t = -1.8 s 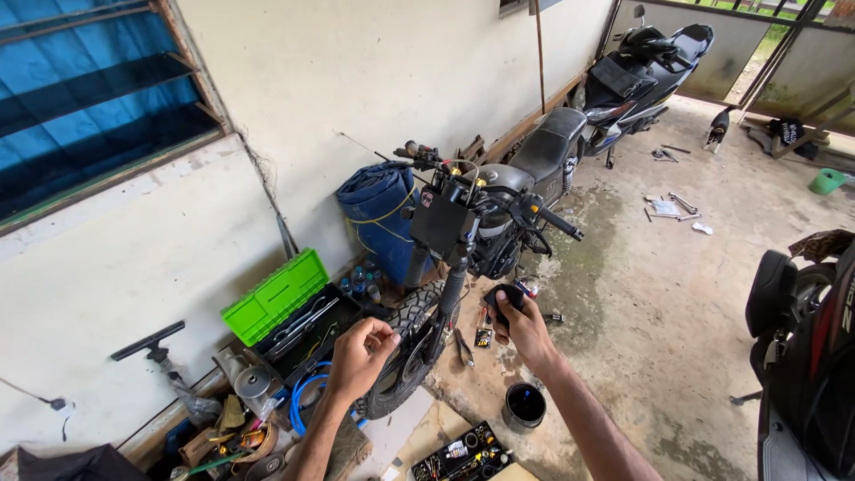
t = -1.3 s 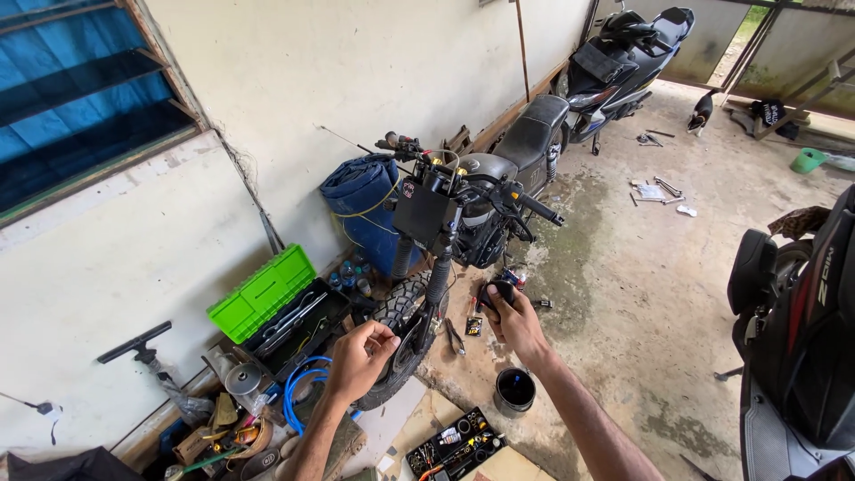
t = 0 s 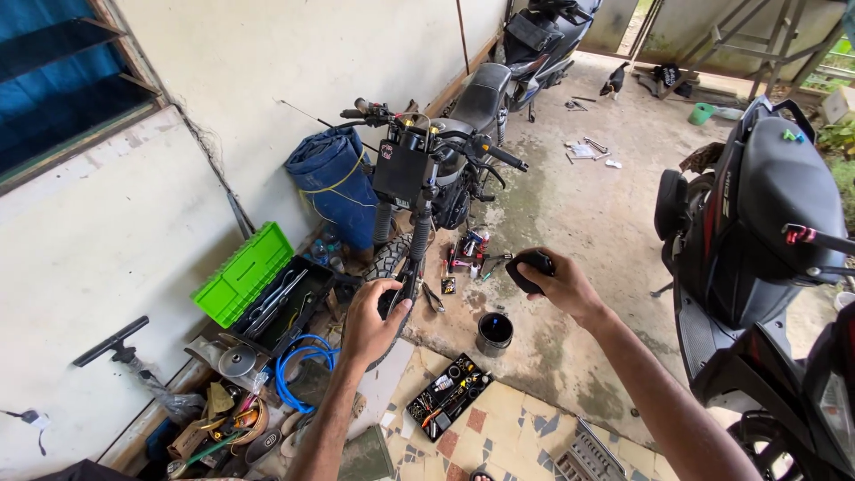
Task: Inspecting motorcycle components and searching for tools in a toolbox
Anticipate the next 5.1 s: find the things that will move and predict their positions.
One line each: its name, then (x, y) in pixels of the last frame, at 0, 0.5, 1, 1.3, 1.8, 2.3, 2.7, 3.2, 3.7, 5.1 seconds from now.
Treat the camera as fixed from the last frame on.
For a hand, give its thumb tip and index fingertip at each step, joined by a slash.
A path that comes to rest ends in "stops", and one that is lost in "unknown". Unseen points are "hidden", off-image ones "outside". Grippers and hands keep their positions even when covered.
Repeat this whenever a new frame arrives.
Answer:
black cloth: (529, 270) (555, 262) (606, 222) (638, 199) (626, 173) (596, 128) (584, 109) (564, 76) (569, 41) (516, 23)
small dark grey parts: (387, 303) (420, 289) (491, 241) (514, 218) (546, 186) (524, 130) (517, 116) (516, 92) (525, 82) (493, 47)
left hand: (407, 300)/(400, 287) (442, 291)/(434, 277) (511, 240)/(502, 232) (549, 215)/(541, 208) (560, 188)/(553, 180) (536, 132)/(531, 125) (528, 116)/(523, 110) (527, 92)/(518, 89) (533, 81)/(525, 76) (495, 43)/(488, 40)
right hand: (517, 265)/(518, 256) (545, 256)/(544, 248) (601, 215)/(594, 213) (635, 190)/(624, 190) (622, 163)/(612, 166) (591, 119)/(586, 121) (579, 102)/(576, 104) (562, 71)/(556, 75) (567, 37)/(561, 38) (514, 15)/(507, 24)

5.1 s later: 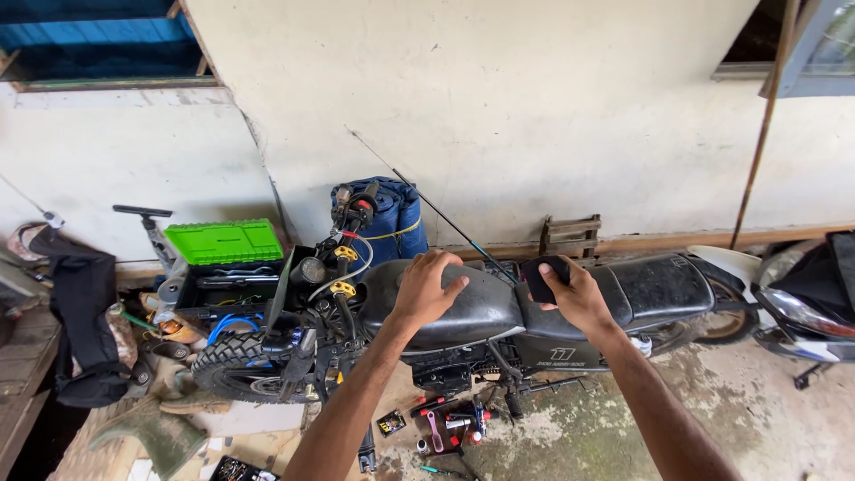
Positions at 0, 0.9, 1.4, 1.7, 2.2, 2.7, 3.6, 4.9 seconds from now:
black cloth: (542, 277) (588, 237) (594, 343) (636, 438) outside (639, 420) (552, 464) outside
small dark grey parts: (452, 277) (472, 297) hidden hidden hidden hidden hidden outside
left hand: (462, 276)/(459, 262) (510, 292)/(502, 283) (626, 367)/(568, 346) (648, 449)/(639, 457) outside (629, 429)/(636, 453) outside outside
right hand: (540, 264)/(535, 265) (583, 228)/(592, 258) (585, 339)/(567, 332) (630, 435)/(622, 429) (669, 474)/(644, 460) (638, 425)/(622, 418) (542, 469)/(529, 457) outside

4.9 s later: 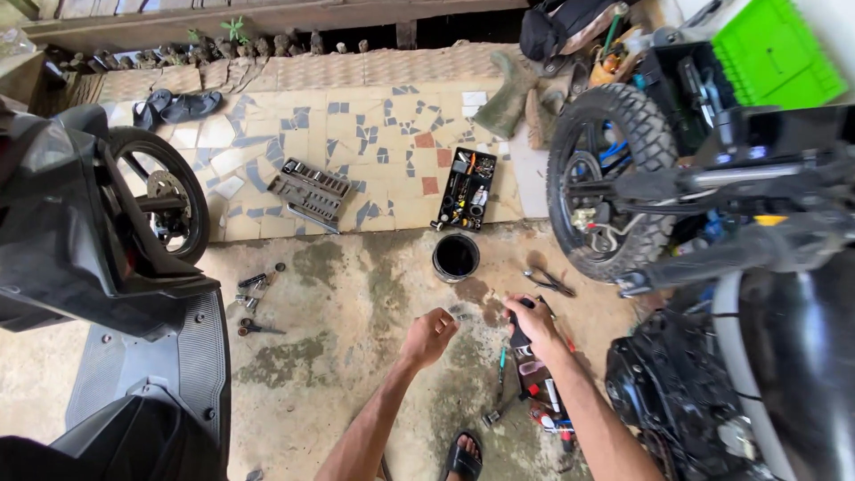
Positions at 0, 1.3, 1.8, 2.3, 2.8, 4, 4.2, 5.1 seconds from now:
black cloth: (521, 323) (465, 290) (460, 289) (459, 301) (464, 302) (564, 337) (586, 296) (572, 10)
small black bucket: (456, 258) (455, 259) (445, 262) (441, 276) (440, 273) (489, 251) (501, 199) outside
left hand: (456, 324)/(452, 326) (438, 287)/(432, 272) (436, 279)/(422, 264) (435, 278)/(419, 262) (430, 282)/(413, 260) (459, 289)/(401, 227) (446, 225)/(398, 174) outside
right hand: (502, 301)/(505, 301) (463, 270)/(469, 273) (459, 274)/(459, 276) (455, 286)/(454, 289) (457, 283)/(457, 289) (533, 289)/(535, 306) (554, 237)/(555, 257) outside

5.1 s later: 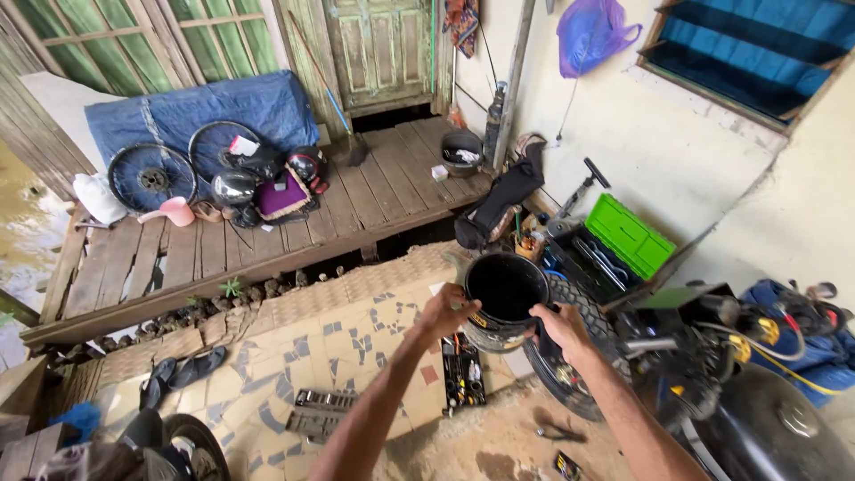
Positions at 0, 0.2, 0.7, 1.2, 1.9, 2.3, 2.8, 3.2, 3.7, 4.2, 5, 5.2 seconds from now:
black cloth: (546, 338) (522, 314) (460, 228) (444, 178) (438, 144) (461, 146) (480, 149) (470, 164) (464, 190) (490, 230) (483, 299) (485, 312)
small black bucket: (504, 298) (487, 284) (438, 228) (432, 188) (449, 166) (474, 165) (499, 172) (500, 197) (491, 228) (506, 253) (499, 306) (501, 317)
left hand: (484, 307)/(465, 294) (465, 289)/(446, 278) (416, 220)/(403, 216) (407, 173)/(398, 171) (419, 137)/(419, 137) (444, 123)/(446, 126) (472, 125)/(476, 129) (476, 141)/(485, 146) (476, 169)/(485, 175) (490, 197)/(492, 202) (476, 265)/(481, 262) (475, 278)/(481, 274)
right hand: (529, 312)/(531, 323) (506, 289)/(507, 301) (450, 214)/(451, 220) (436, 165)/(437, 171) (436, 132)/(437, 137) (463, 132)/(465, 139) (486, 136)/(489, 143) (480, 156)/(481, 160) (476, 186)/(475, 189) (498, 222)/(498, 227) (488, 292)/(490, 293) (489, 305)/(492, 308)

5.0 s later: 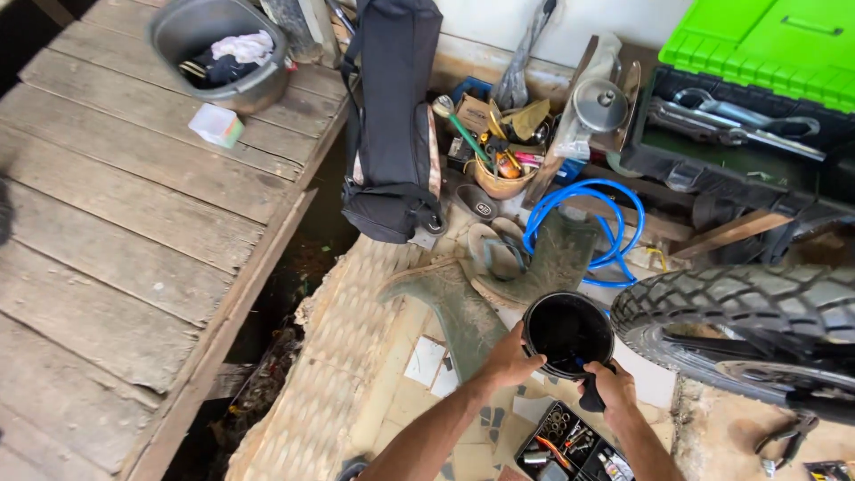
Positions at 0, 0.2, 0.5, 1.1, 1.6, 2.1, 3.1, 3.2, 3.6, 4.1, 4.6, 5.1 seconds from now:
black cloth: (590, 394) (587, 393) (604, 400) (632, 411) (634, 416) (626, 415) (555, 338) (546, 328) (542, 309) (546, 298) (559, 305) (568, 306)
small black bucket: (568, 335) (567, 341) (579, 346) (594, 362) (595, 365) (591, 361) stops
muddy green rubber boot: (550, 261) (550, 261) (550, 261) (550, 261) (550, 261) (550, 261) (550, 261) (550, 261) (548, 266) (542, 267) (542, 272) (538, 277)
left hand: (547, 357)/(526, 320) (540, 364)/(523, 327) (550, 378)/(543, 341) (563, 393)/(551, 373) (567, 378)/(555, 373) (561, 362)/(552, 358) (518, 340)/(515, 331) (500, 329)/(499, 322) (482, 322)/(481, 311) (470, 306)/(464, 286) (470, 311)/(469, 295) (474, 307)/(475, 291)
right hand: (586, 368)/(589, 364) (583, 372)/(587, 368) (601, 377)/(604, 372) (622, 389)/(622, 385) (624, 395)/(624, 394) (620, 393)/(620, 384) (545, 312)/(545, 306) (541, 301)/(544, 293) (550, 289)/(573, 295) (544, 282)/(552, 287) (559, 284)/(576, 292) (549, 285)/(566, 289)

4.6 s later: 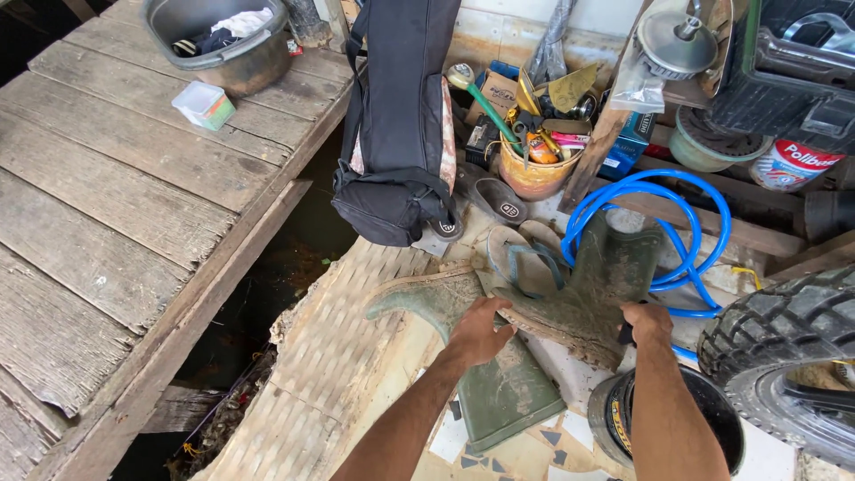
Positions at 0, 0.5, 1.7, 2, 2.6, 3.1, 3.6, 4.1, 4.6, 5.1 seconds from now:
black cloth: (625, 333) (644, 331) (476, 289) (449, 294) (374, 277) (365, 257) (411, 270) (443, 296) hidden hidden
muddy green rubber boot: (597, 291) (594, 296) (398, 264) (363, 269) (309, 251) (302, 229) (363, 227) (378, 216) (364, 226) (364, 226)
left hand: (510, 326)/(508, 304) (515, 321)/(515, 302) (423, 297)/(406, 263) (399, 287)/(392, 297) (318, 274)/(315, 272) (313, 252)/(309, 255) (352, 260)/(339, 238) (377, 271)/(373, 257) (423, 287)/(426, 283) (407, 324)/(409, 313)
right hand: (625, 305)/(648, 317) (616, 300)/(639, 308) (429, 291)/(437, 272) (396, 282)/(414, 256) (358, 276)/(369, 276) (342, 261)/(355, 256) (392, 266)/(416, 258) (426, 301)/(443, 278) (446, 376)/(476, 358) (464, 363)/(474, 343)

